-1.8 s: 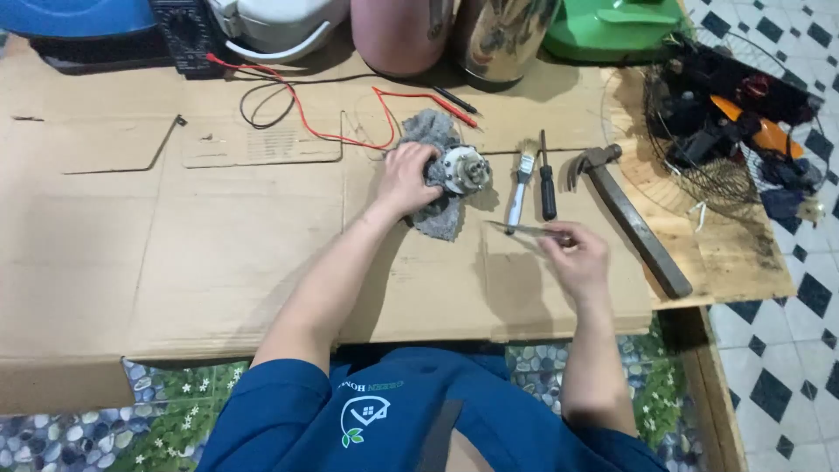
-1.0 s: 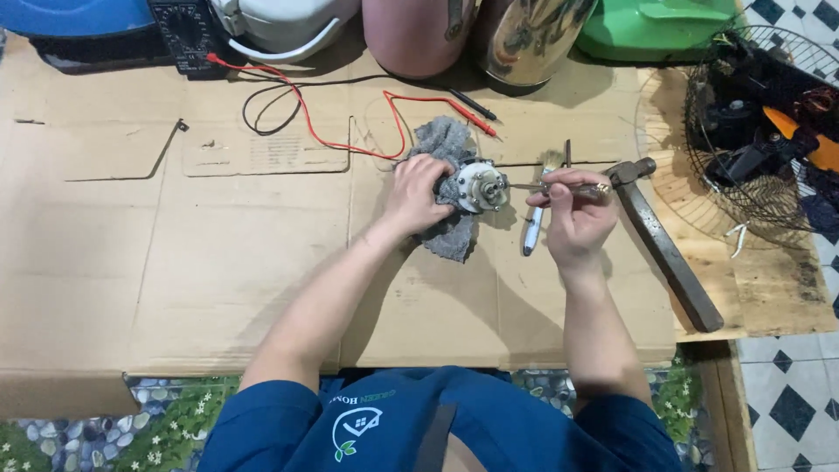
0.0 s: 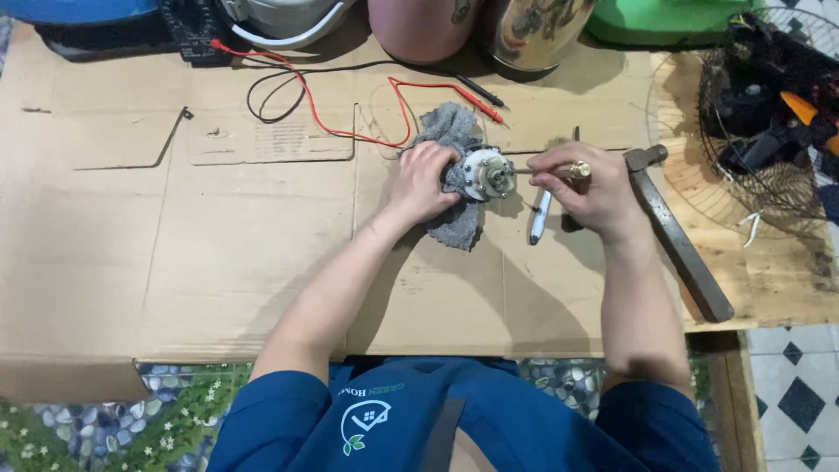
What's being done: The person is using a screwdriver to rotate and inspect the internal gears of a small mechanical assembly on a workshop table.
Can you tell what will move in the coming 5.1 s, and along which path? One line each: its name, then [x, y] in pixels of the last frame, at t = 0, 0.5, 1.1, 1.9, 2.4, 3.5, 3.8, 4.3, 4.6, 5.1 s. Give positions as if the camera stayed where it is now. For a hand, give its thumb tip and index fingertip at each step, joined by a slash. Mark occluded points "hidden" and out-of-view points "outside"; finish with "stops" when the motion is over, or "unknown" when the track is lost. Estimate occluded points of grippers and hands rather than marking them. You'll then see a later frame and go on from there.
clear-handled screwdriver with brass cap: [553, 170] [551, 159] [558, 159] [532, 158] [530, 163] [541, 155] [532, 152] [539, 159] stops
right hand: [527, 174]/[531, 165] [538, 155]/[540, 150] [539, 159]/[548, 150] [514, 149]/[533, 148] [512, 148]/[526, 157] [530, 155]/[538, 143] [514, 145]/[535, 140] [530, 144]/[541, 147] [517, 145]/[527, 144] [526, 168]/[522, 148]

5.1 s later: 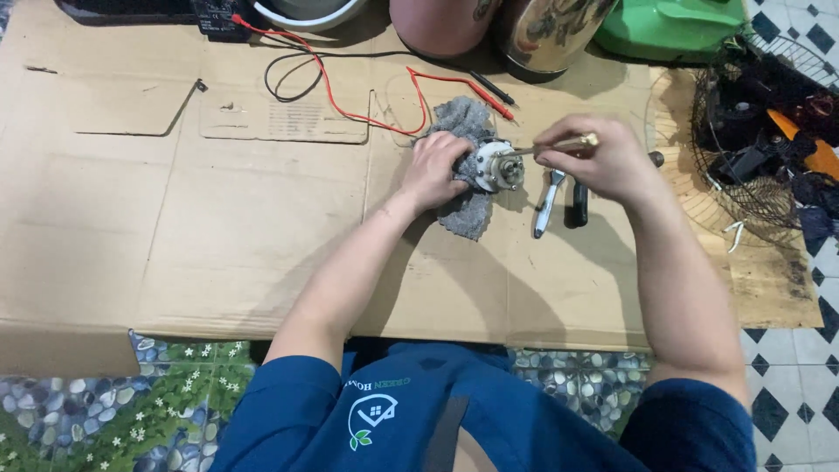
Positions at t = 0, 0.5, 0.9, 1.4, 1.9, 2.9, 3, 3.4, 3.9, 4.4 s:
clear-handled screwdriver with brass cap: [553, 147] [536, 181] [538, 188] [536, 165] [539, 177] [552, 169] [561, 177] [529, 181] [562, 213] [563, 180]
right hand: [539, 161]/[538, 140] [525, 186]/[517, 175] [523, 191]/[514, 189] [514, 161]/[522, 165] [522, 182]/[528, 182] [528, 178]/[528, 172] [534, 178]/[531, 176] [508, 187]/[515, 185] [558, 220]/[549, 200] [554, 175]/[547, 168]

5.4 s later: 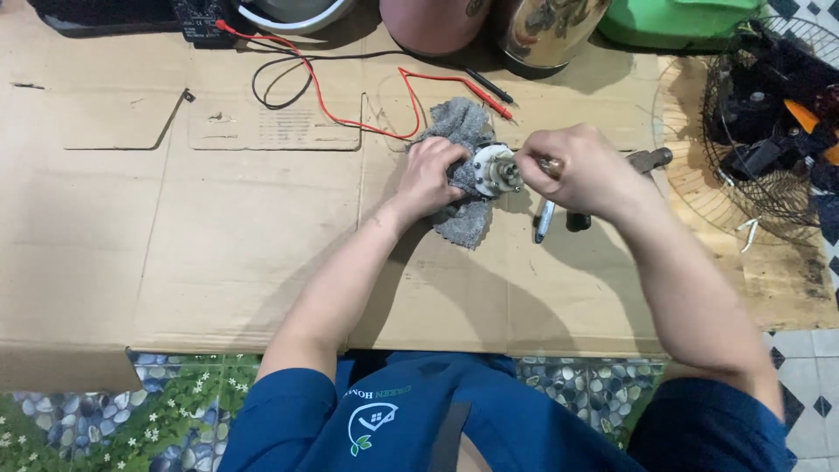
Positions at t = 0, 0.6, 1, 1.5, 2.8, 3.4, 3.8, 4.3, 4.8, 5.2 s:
clear-handled screwdriver with brass cap: [540, 163] [560, 146] [564, 143] [555, 136] [575, 142] [572, 142] [586, 140] [595, 155] [582, 160] [581, 158]
grey rag: [461, 173] [461, 173] [461, 173] [461, 173] [458, 144] [458, 137] [453, 131] [457, 151] [459, 137] [454, 130]
left hand: [460, 199]/[467, 162] [463, 199]/[464, 165] [461, 199]/[466, 166] [463, 199]/[468, 161] [477, 197]/[473, 197] [501, 200]/[472, 155] [501, 201]/[477, 130] [499, 203]/[503, 198] [500, 195]/[486, 168] [502, 199]/[484, 118]
right hand: [523, 164]/[522, 167] [531, 131]/[536, 115] [550, 144]/[530, 145] [577, 127]/[536, 147] [571, 118]/[563, 138] [564, 115]/[560, 135] [628, 93]/[604, 123] [655, 130]/[616, 144] [620, 125]/[590, 146] [623, 120]/[591, 142]

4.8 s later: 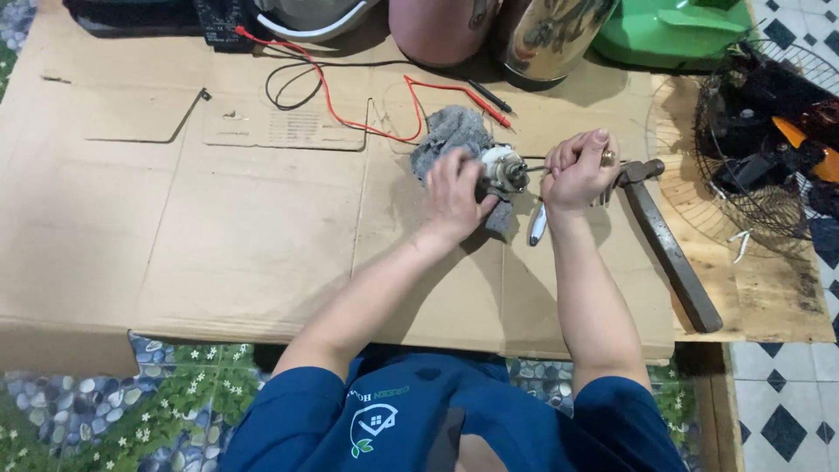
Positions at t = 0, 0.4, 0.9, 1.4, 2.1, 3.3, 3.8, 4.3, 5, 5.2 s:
clear-handled screwdriver with brass cap: [572, 164] [571, 162] [565, 157] [560, 179] [540, 170] [522, 137] [557, 173] [540, 184] [529, 165] [482, 181]
small motor and gear assembly: [502, 172] [500, 170] [498, 168] [499, 177] [496, 182] stops
left hand: [494, 198]/[481, 171] [497, 201]/[479, 123] [487, 196]/[478, 145] [495, 210]/[478, 135] [490, 219]/[483, 139] [487, 215]/[487, 143] [487, 213]/[486, 140] [488, 217]/[485, 143] [488, 217]/[488, 145] [488, 213]/[497, 152]
right hand: [607, 131]/[580, 150] [610, 127]/[580, 147] [625, 127]/[590, 148] [605, 156]/[573, 178] [604, 138]/[566, 164] [516, 98]/[499, 130] [588, 138]/[548, 161] [572, 157]/[535, 175] [519, 140]/[509, 175] [454, 160]/[439, 184]

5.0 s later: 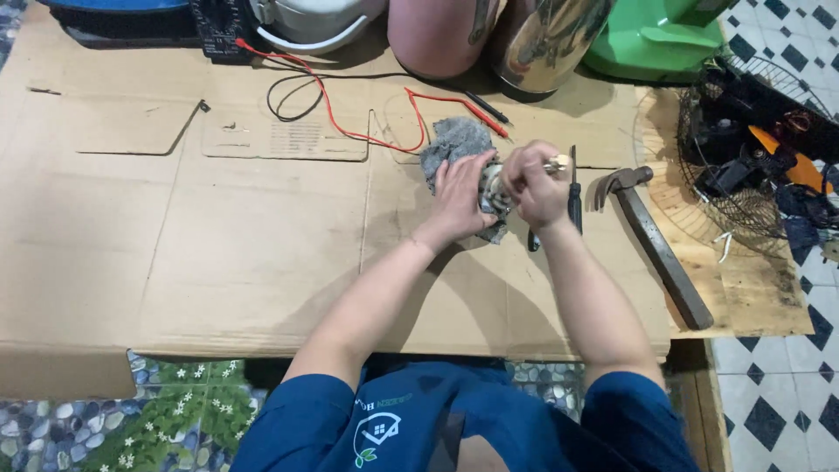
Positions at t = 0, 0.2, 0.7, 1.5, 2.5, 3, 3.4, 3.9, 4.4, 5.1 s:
clear-handled screwdriver with brass cap: [540, 170] [497, 187] [577, 195] [563, 208] [560, 197] [575, 202] [579, 200] [557, 208] [561, 207] [559, 219]
right hand: [531, 147]/[520, 181] [470, 167]/[453, 191] [567, 171]/[563, 178] [590, 184]/[563, 192] [584, 170]/[563, 177] [571, 175]/[594, 168] [641, 185]/[631, 178] [609, 197]/[577, 220] [584, 192]/[567, 217] [592, 207]/[570, 208]

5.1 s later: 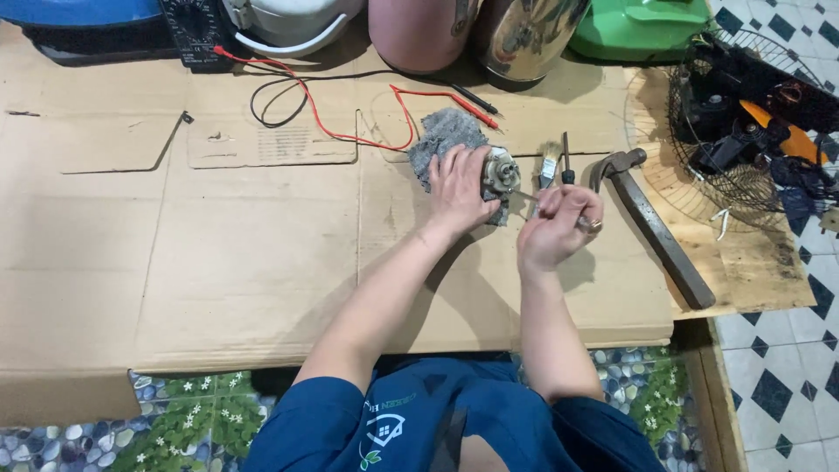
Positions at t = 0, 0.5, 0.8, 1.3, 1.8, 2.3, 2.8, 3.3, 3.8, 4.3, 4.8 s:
clear-handled screwdriver with brass cap: [556, 208] [560, 220] [577, 191] [569, 189] [553, 167] [548, 162] [548, 209] [598, 235] [586, 246] stops
black-handled screwdriver: [568, 173] [568, 173] [568, 173] [568, 173] [568, 173] [568, 173] [568, 173] [568, 173] [659, 185] outside [641, 136]
right hand: [589, 194]/[567, 196] [546, 196]/[533, 211] [550, 167]/[536, 177] [543, 172]/[546, 185] [535, 157]/[539, 174] [529, 161]/[534, 175] [512, 207]/[509, 202] [593, 240]/[579, 228] [566, 200]/[555, 192] [622, 166]/[621, 162] [546, 169]/[556, 177]

